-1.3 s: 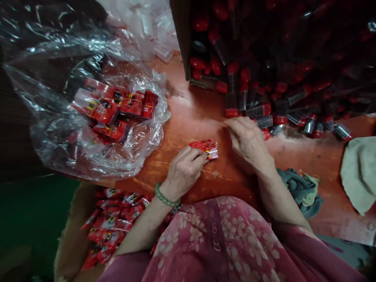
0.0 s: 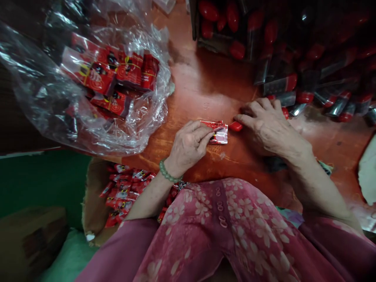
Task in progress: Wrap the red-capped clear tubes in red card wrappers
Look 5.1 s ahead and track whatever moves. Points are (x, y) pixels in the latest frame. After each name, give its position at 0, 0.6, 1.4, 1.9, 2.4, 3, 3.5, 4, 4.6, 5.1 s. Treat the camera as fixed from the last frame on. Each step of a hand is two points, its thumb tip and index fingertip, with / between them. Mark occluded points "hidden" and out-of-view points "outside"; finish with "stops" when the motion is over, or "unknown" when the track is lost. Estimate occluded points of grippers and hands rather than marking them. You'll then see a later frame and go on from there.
red-capped clear tube: (242, 125) (241, 142) (234, 150) (242, 147) (243, 143) (238, 149) (242, 144) (240, 149) (236, 158) (233, 158)
red card wrapper: (215, 136) (216, 141) (219, 145) (218, 146) (218, 147) (216, 151) (216, 151) (214, 155) (219, 161) (219, 163)
left hand: (214, 133)/(215, 133) (221, 145)/(215, 144) (224, 152)/(217, 154) (222, 154)/(215, 150) (224, 154)/(217, 151) (223, 159)/(216, 154) (223, 160)/(217, 155) (225, 163)/(217, 155) (229, 165)/(222, 161) (230, 172)/(225, 168)
right hand: (249, 123)/(237, 120) (241, 150)/(230, 139) (234, 153)/(230, 149) (243, 150)/(230, 145) (245, 149)/(239, 142) (238, 154)/(225, 150) (240, 152)/(229, 145) (239, 158)/(226, 151) (235, 164)/(225, 160) (230, 165)/(228, 165)

